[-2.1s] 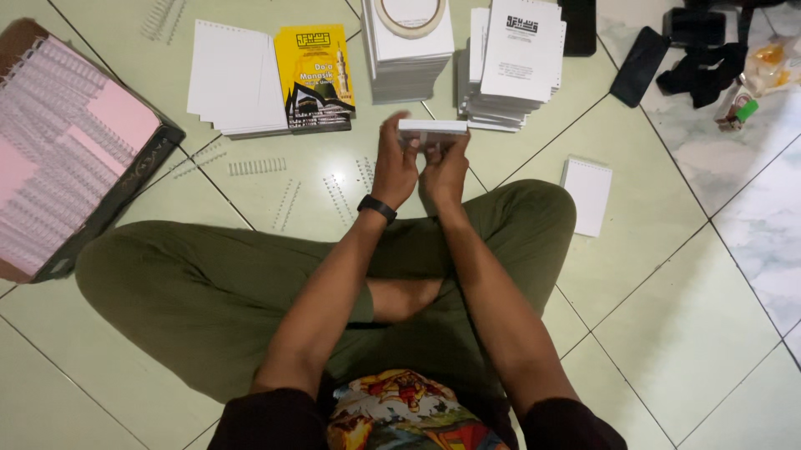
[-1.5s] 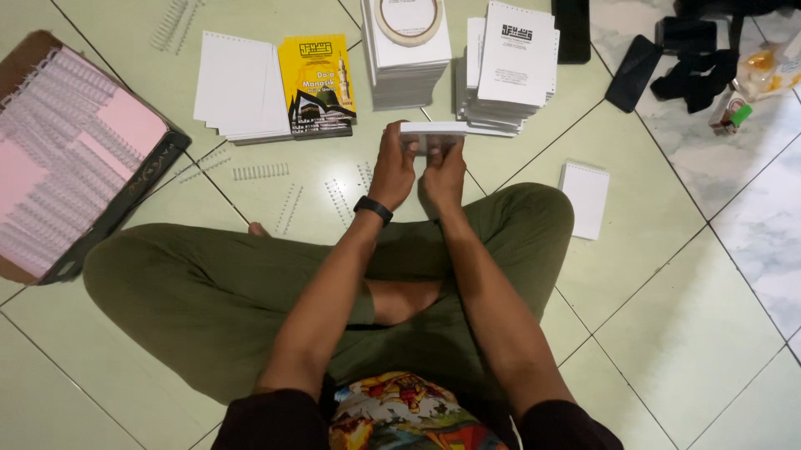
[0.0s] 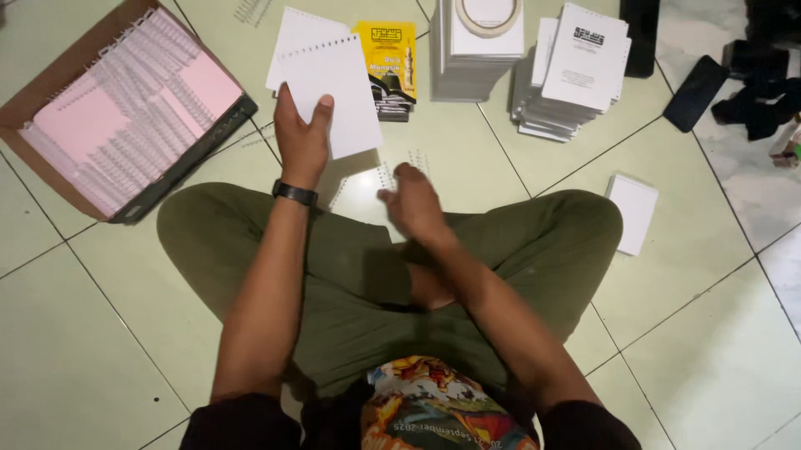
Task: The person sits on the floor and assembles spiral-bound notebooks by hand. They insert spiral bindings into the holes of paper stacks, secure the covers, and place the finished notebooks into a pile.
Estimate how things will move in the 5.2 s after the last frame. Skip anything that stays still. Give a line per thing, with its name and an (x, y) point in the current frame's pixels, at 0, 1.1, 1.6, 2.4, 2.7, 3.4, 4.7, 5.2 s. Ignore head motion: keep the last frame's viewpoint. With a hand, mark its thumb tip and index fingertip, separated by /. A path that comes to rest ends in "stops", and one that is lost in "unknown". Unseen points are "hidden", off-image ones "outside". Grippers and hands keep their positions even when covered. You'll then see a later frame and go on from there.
white punched paper stack with blank cover: (333, 98) (475, 237) (482, 252) (484, 263) (491, 268) (482, 286) (483, 292) (481, 295)
white spiral binding wire: (386, 183) (549, 212) (531, 194) (518, 225) (521, 233) (515, 250) stops
left hand: (325, 95)/(303, 72) (476, 232)/(463, 215) (477, 244)/(471, 226) (470, 267)/(470, 254) (482, 271)/(471, 234) (468, 279)/(478, 263) (470, 291)/(474, 256) (480, 289)/(475, 254)
right hand: (381, 191)/(396, 174) (561, 211)/(552, 187) (541, 226)/(530, 219) (519, 243)/(527, 188) (525, 256)/(514, 201) (508, 277)/(505, 253) (494, 253)/(501, 247) (502, 257)/(507, 254)

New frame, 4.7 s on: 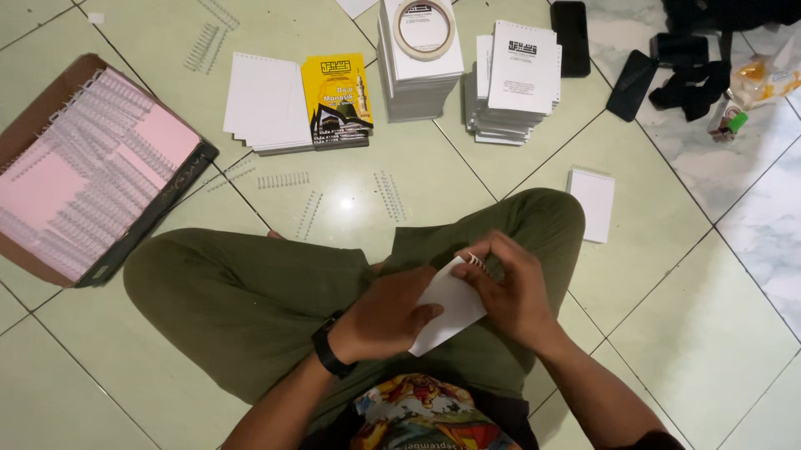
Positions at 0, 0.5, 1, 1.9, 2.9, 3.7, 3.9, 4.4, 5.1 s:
white punched paper stack with blank cover: (449, 305) (448, 308) (442, 306) (431, 315) (426, 310) (435, 309) (433, 308) (435, 312) (446, 318)
white spiral binding wire: (476, 261) (475, 262) (466, 258) (458, 262) (458, 260) (467, 262) (467, 262) (468, 269) (467, 273)
right hand: (453, 266)/(459, 258) (463, 268)/(468, 264) (462, 269)/(464, 266) (470, 271)/(470, 280) (479, 280)/(479, 273) (494, 289)/(493, 281) (481, 300)/(493, 288) (477, 301)/(486, 290) (469, 287)/(459, 263)

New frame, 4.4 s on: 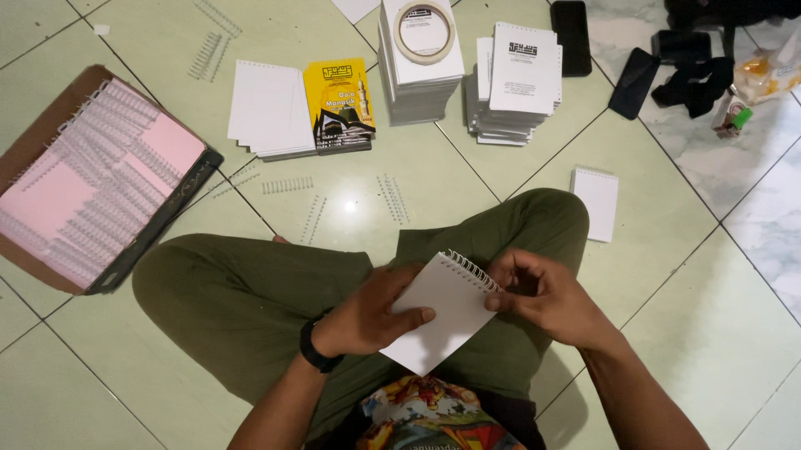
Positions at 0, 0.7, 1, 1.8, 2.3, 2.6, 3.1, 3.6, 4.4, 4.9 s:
white punched paper stack with blank cover: (439, 314) (451, 320) (450, 320) (451, 325) (439, 319) (440, 315) (449, 318) (440, 315) (436, 305) (449, 257)
white spiral binding wire: (472, 270) (471, 275) (470, 274) (477, 279) (470, 278) (471, 276) (477, 270) (463, 269) (464, 267) (482, 236)
left hand: (429, 307)/(445, 286) (433, 316)/(450, 284) (435, 319)/(445, 276) (439, 325)/(457, 295) (429, 317)/(442, 276) (426, 313)/(441, 281) (440, 316)/(451, 278) (432, 310)/(442, 269) (424, 310)/(431, 279) (427, 281)/(443, 251)
right hand: (482, 303)/(490, 291) (473, 289)/(462, 265) (471, 286)/(457, 270) (469, 288)/(468, 287) (474, 296)/(464, 297) (476, 299)/(472, 284) (468, 282)/(477, 270) (443, 270)/(444, 266) (480, 284)/(481, 286) (478, 258)/(501, 217)

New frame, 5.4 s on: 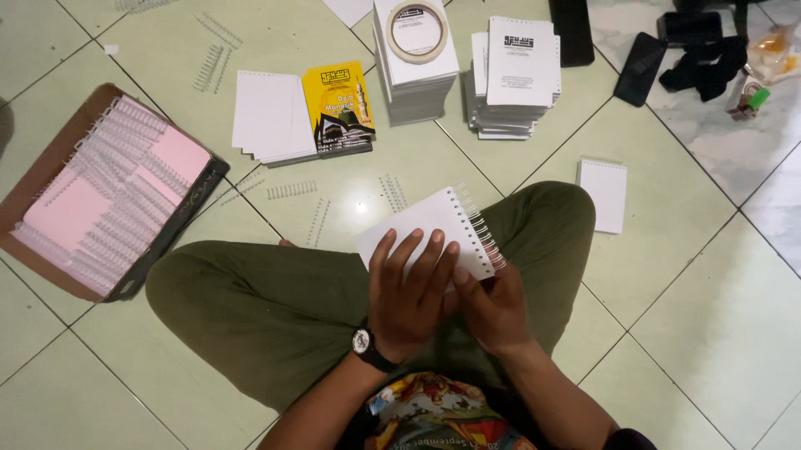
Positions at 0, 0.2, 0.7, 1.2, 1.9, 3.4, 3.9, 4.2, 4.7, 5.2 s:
white punched paper stack with blank cover: (423, 240) (425, 236) (454, 222) (654, 179) (606, 185) stops
white spiral binding wire: (479, 229) (482, 227) (443, 173) (659, 143) (607, 152) stops
white punched paper stack with black logo: (521, 61) (521, 61) (521, 61) (521, 61) (523, 56) (428, 151) (434, 153) stops
left hand: (455, 269)/(459, 242) (462, 265)/(461, 239) (459, 218)/(449, 201) (513, 220)/(512, 202) (533, 98)/(537, 61) (421, 157)/(410, 139) (428, 161)/(412, 137) (425, 159)/(418, 145) stops
right hand: (462, 262)/(453, 265) (462, 258)/(453, 257) (494, 232)/(516, 194) (673, 192)/(676, 183) (570, 86)/(576, 70) (448, 164)/(450, 147) (435, 163)/(463, 137) (441, 162)/(449, 153) (449, 159)/(459, 118) (449, 158)/(449, 149)

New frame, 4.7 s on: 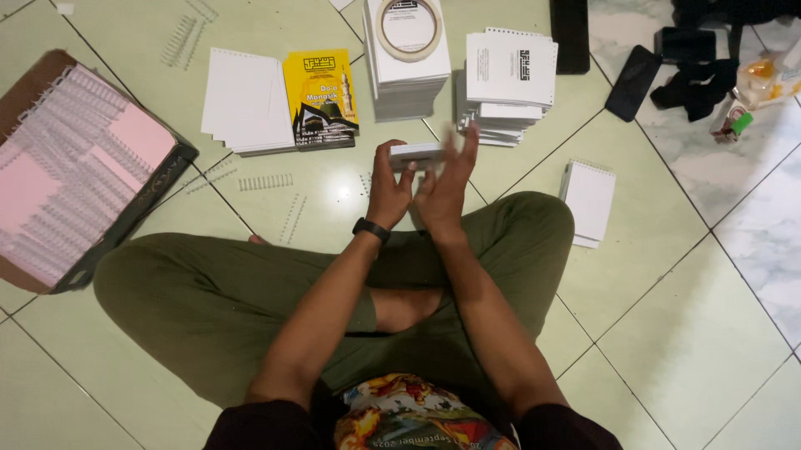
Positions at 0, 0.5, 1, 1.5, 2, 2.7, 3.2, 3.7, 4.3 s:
white punched paper stack with black logo: (418, 155) (422, 156) (436, 168) (404, 234) (378, 252) (205, 134) (209, 139) (218, 143) (224, 144)
left hand: (411, 164)/(402, 144) (407, 160)/(404, 148) (414, 174)/(413, 166) (371, 244)/(367, 227) (342, 261)/(345, 247) (180, 139)/(161, 123) (183, 145)/(170, 137) (192, 151)/(179, 140) (200, 151)/(188, 142)
right hand: (435, 166)/(448, 126) (435, 162)/(436, 153) (453, 166)/(450, 148) (408, 255)/(414, 240) (384, 268)/(382, 249) (310, 135)/(348, 119) (322, 124)/(344, 121) (323, 122)/(345, 126) (339, 122)/(353, 115)

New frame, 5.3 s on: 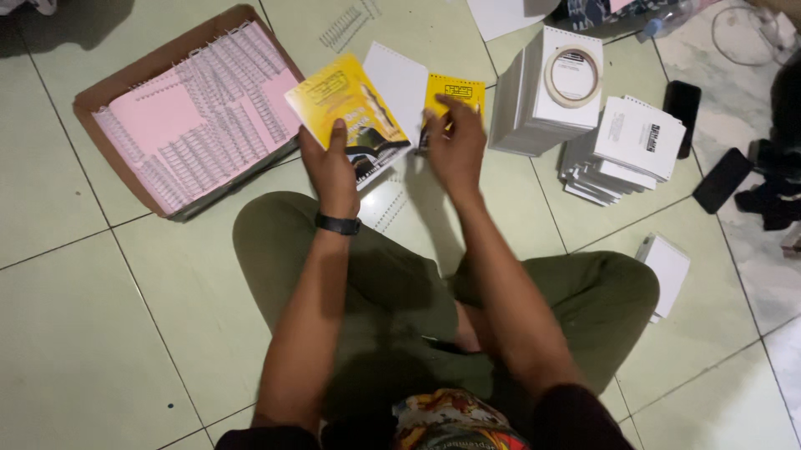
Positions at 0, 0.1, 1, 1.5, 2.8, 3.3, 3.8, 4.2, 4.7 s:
white punched paper stack with black logo: (364, 160) (353, 161) (363, 166) (450, 220) (567, 188) (563, 191) (563, 189) (570, 190) (564, 188)
yellow printed front cover: (347, 116) (332, 112) (342, 113) (449, 180) (568, 190) (564, 193) (564, 192) (571, 193) (564, 190)
plain white back cover: (397, 82) (397, 82) (443, 85) (529, 177) (570, 193) (566, 195) (566, 194) (574, 195) (566, 192)
left hand: (338, 122)/(318, 110) (321, 120)/(303, 107) (331, 118)/(304, 107) (445, 163)/(450, 150) (540, 194)/(547, 178) stops
right hand: (428, 110)/(439, 96) (429, 91)/(438, 78) (489, 58)/(488, 71) (560, 132)/(563, 107) (561, 202)/(582, 194) (558, 202)/(571, 202) (560, 203)/(577, 198) (565, 202)/(624, 187) (563, 202)/(568, 203)

